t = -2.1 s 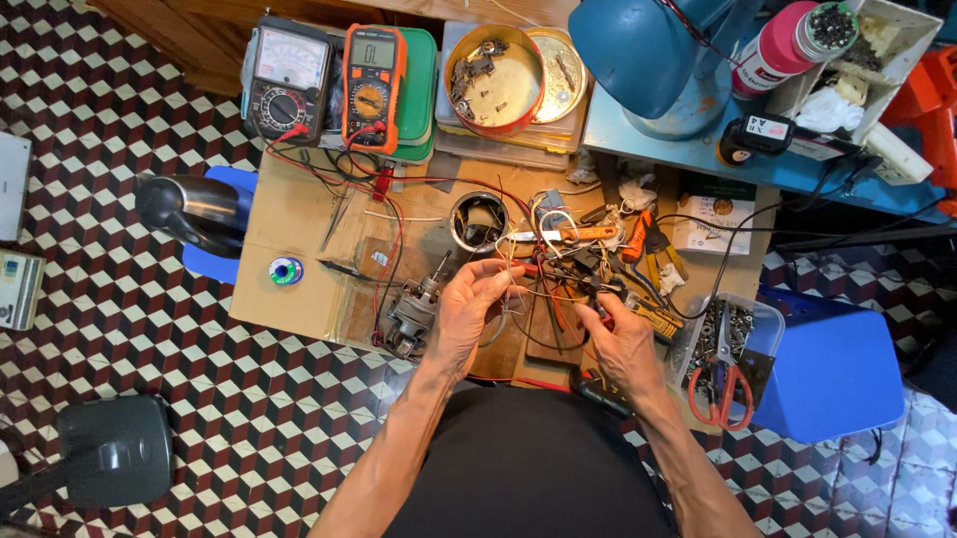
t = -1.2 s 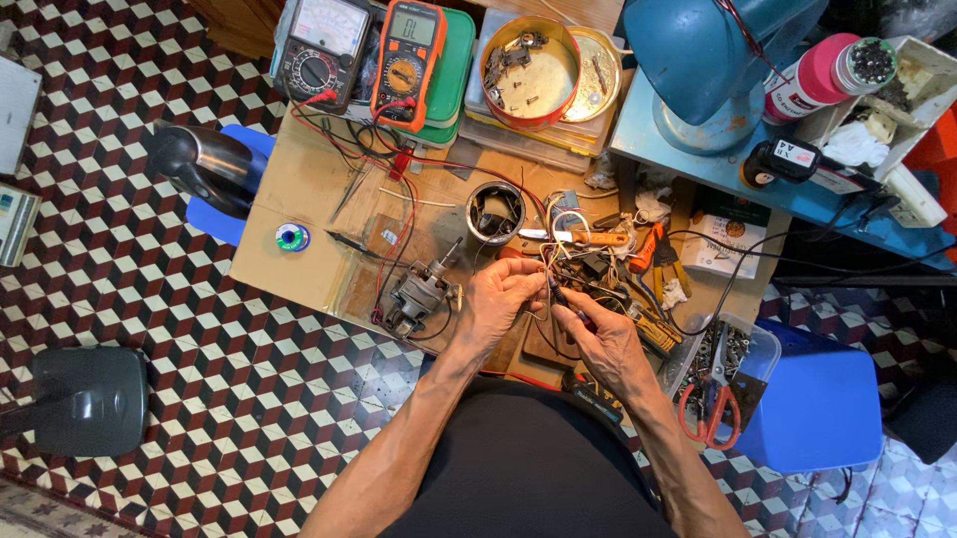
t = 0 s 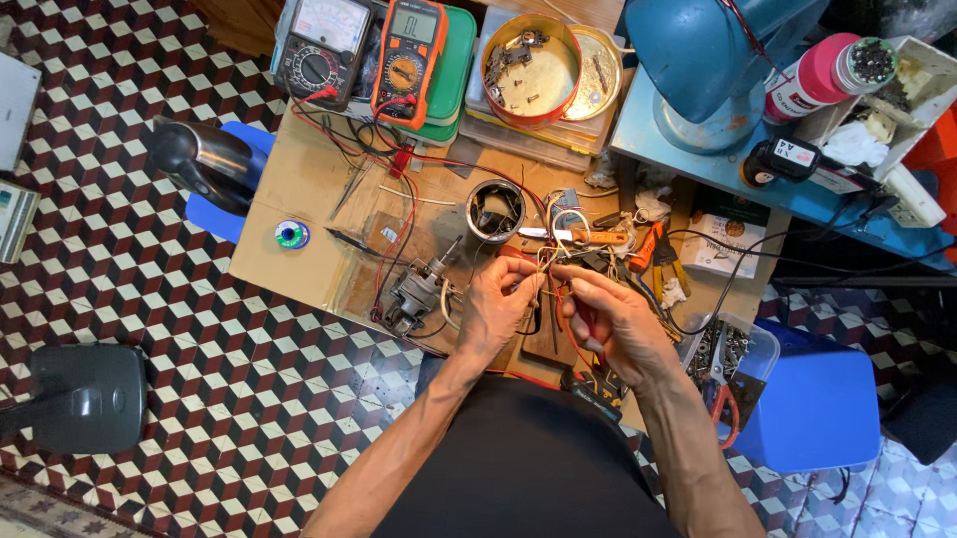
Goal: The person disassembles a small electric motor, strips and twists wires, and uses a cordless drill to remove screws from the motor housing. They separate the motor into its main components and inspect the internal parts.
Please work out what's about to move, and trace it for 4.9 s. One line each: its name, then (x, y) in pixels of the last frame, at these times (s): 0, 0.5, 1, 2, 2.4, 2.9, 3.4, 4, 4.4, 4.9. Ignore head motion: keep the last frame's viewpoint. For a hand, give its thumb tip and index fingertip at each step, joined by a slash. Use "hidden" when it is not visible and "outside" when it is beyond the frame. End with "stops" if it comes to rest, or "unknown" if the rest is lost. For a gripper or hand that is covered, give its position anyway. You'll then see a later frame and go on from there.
black multimeter probe: (528, 311) (518, 298) (521, 297) (526, 295) (524, 295) (526, 283) (532, 286) (534, 289) (537, 295) (542, 299)
left hand: (541, 275)/(536, 270) (535, 290)/(532, 280) (538, 289)/(535, 280) (545, 292)/(540, 279) (545, 289)/(540, 280) (542, 275)/(541, 265) (549, 281)/(546, 277) (556, 283)/(552, 278) (556, 291)/(553, 285) (560, 297)/(557, 289)

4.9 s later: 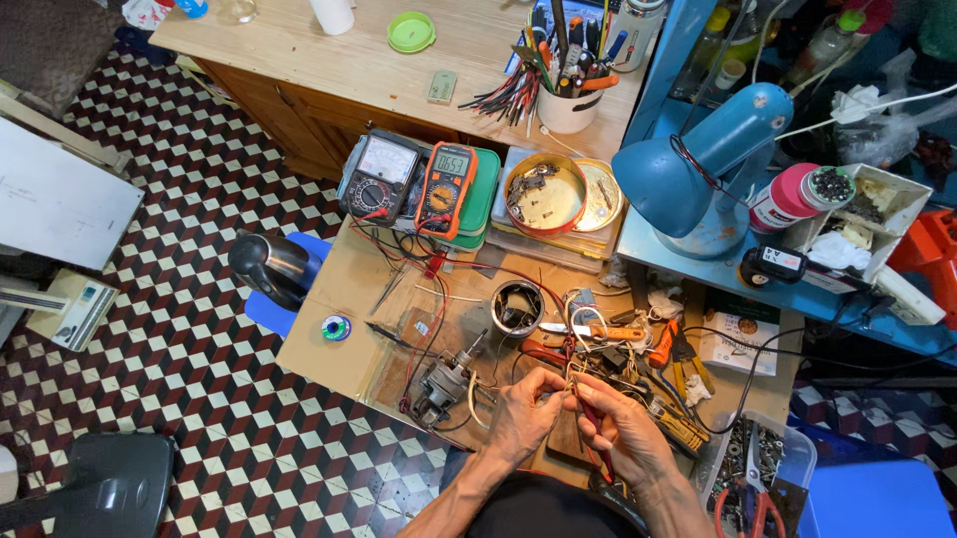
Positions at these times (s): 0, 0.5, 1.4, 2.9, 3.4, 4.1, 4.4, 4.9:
small grey electric motor with lead wires: (444, 384) (444, 384) (444, 384) (493, 380) (595, 351) (617, 345) (607, 340) (609, 334)
red multimeter probe: (591, 414) (591, 412) hidden (635, 411) hidden hidden hidden hidden
left hand: (561, 394)/(558, 386) (567, 391)/(562, 384) (579, 390)/(567, 356) (512, 408)/(476, 339) (584, 380)/(590, 307) (616, 372)/(609, 310) (619, 363)/(597, 308) (620, 366)/(601, 305)
right hand: (588, 390)/(575, 375) (590, 387)/(575, 374) (590, 406)/(591, 409) (506, 427)/(527, 358) (587, 379)/(603, 355) (618, 360)/(638, 350) (642, 359)/(683, 326) (625, 365)/(636, 322)

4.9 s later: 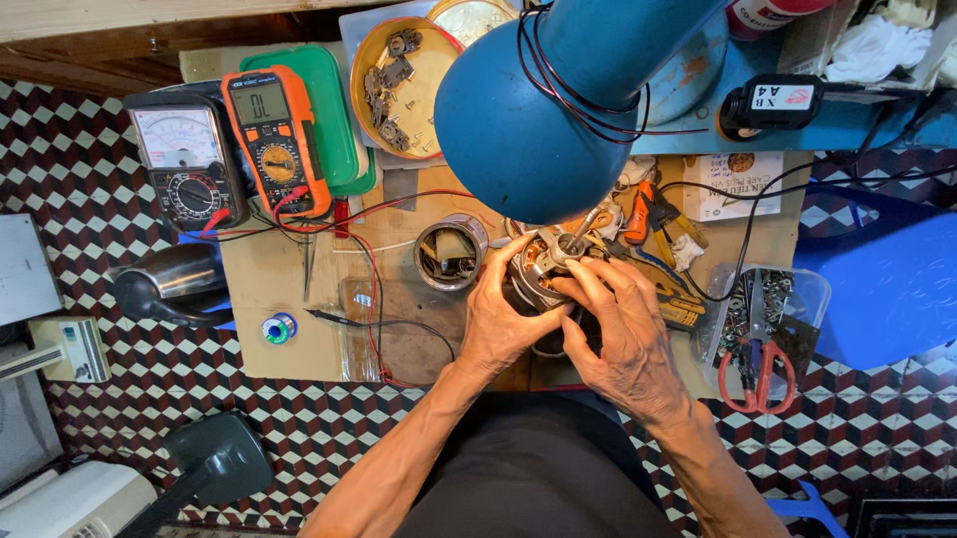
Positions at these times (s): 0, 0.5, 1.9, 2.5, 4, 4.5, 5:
small grey electric motor with lead wires: (544, 272) (546, 270) (552, 295) (552, 291) (508, 274) (542, 260) (564, 260)
left hand: (568, 308)/(525, 233) (557, 304)/(528, 233) (534, 278)/(532, 271) (513, 266)/(537, 255) (472, 247)/(524, 249) (498, 232)/(540, 237) (520, 232)/(542, 237)
right hand: (570, 320)/(568, 269) (560, 330)/(567, 276) (624, 304)/(619, 281) (555, 347)/(590, 279) (546, 318)/(568, 258) (591, 292)/(607, 240) (608, 292)/(619, 246)

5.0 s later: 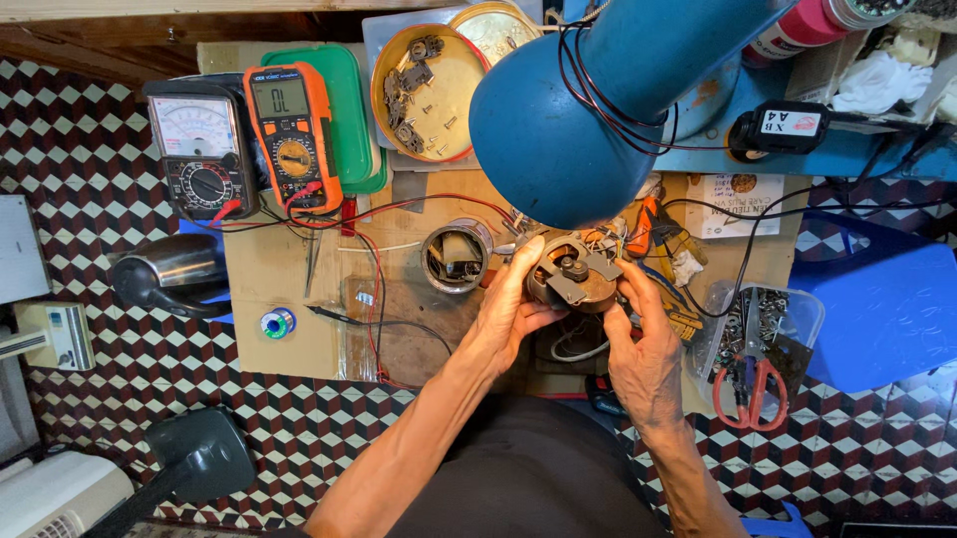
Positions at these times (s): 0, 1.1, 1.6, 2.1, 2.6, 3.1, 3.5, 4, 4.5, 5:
small grey electric motor with lead wires: (571, 273) (453, 356) (386, 392) (362, 434) (416, 355) (440, 348) (427, 345) (424, 351) (291, 383) (301, 371)
round steel cup: (456, 256) (456, 256) (456, 256) (456, 256) (456, 256) (456, 256) (456, 256) (456, 256) (458, 257) (463, 339)
left hand: (531, 244)/(550, 250) (474, 373)/(436, 344) (386, 419)/(350, 356) (309, 442)/(356, 414) (373, 359)/(407, 352) (409, 332)/(433, 335) (391, 345)/(416, 352) (390, 340)/(412, 332) (241, 378)/(302, 362) (254, 370)/(325, 352)
right hand: (614, 307)/(626, 263) (553, 339)/(555, 308) (517, 387)/(506, 374) (353, 337)/(397, 244) (459, 365)/(465, 348) (443, 372)/(478, 323) (448, 337)/(473, 329) (449, 347)/(470, 350) (472, 262)/(486, 251) (481, 344)/(491, 340)

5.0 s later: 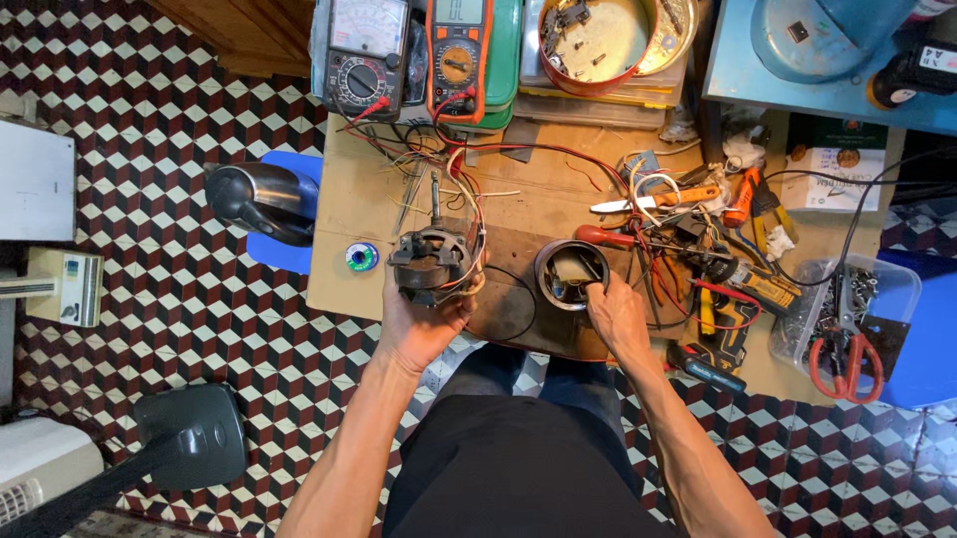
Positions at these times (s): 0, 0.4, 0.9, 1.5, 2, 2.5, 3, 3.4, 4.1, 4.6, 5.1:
small grey electric motor with lead wires: (431, 265) (571, 275) (636, 297) (599, 277) (599, 280) stops
small thin piece of wire: hidden hidden hidden hidden (504, 257) (504, 248) (503, 264) (511, 266) (606, 326) (643, 353) (757, 226)
left hand: (400, 245)/(466, 242) (523, 245)/(573, 246) (572, 272)/(626, 274) (513, 258)/(503, 239) (518, 252)/(513, 246) (513, 250)/(504, 234) (516, 261)/(507, 258) (517, 267)/(511, 264) (599, 338)/(598, 296) (646, 367)/(656, 329) (516, 322)/(503, 286)
right hand: (595, 276)/(598, 280) (607, 316)/(630, 260) (618, 313)/(658, 278) (588, 284)/(615, 275) (594, 308)/(642, 265) (684, 354)/(725, 321) (599, 390)/(623, 360) (574, 380)/(581, 354) (623, 339)/(609, 322) (660, 366)/(647, 351) (779, 211)/(774, 206)

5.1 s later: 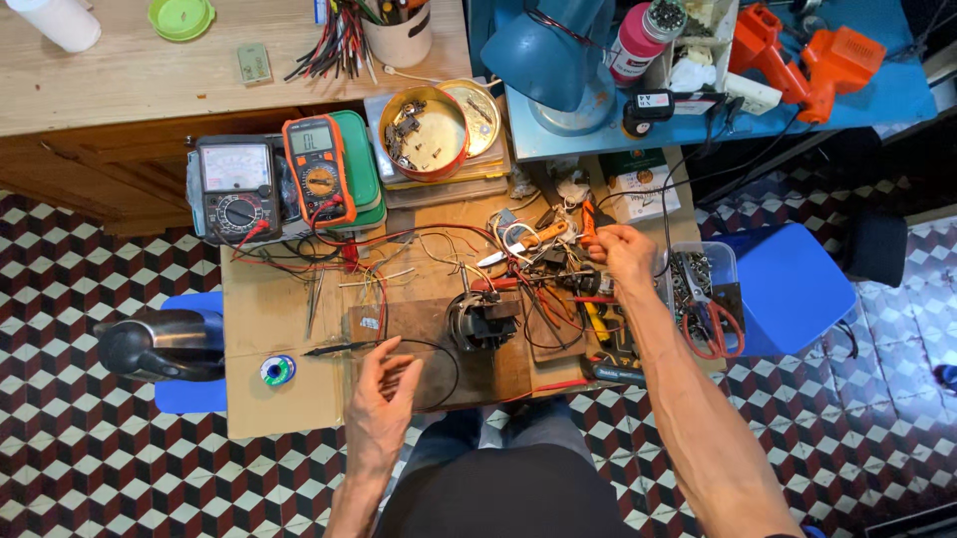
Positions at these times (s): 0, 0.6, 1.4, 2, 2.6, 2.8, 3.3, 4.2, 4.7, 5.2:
yellow and black cordless drill: (607, 302) (607, 302) (629, 294) (782, 260) (629, 257) (619, 250) (610, 265) (605, 292) (613, 281) (596, 283)
left hand: (414, 365)/(396, 339) (417, 355)/(432, 364) (514, 333)/(469, 288) (511, 324)/(435, 288) (505, 318)/(444, 283) (505, 318)/(446, 281) (473, 335)/(459, 284) (488, 331)/(460, 280) (494, 331)/(460, 277) (504, 331)/(451, 274)
right hand: (597, 224)/(595, 221) (613, 202)/(606, 219) (616, 330)/(637, 316) (776, 288)/(761, 265) (613, 301)/(615, 284) (600, 293)/(604, 281) (594, 298)/(596, 282) (613, 319)/(594, 278) (628, 328)/(614, 296) (603, 324)/(590, 297)

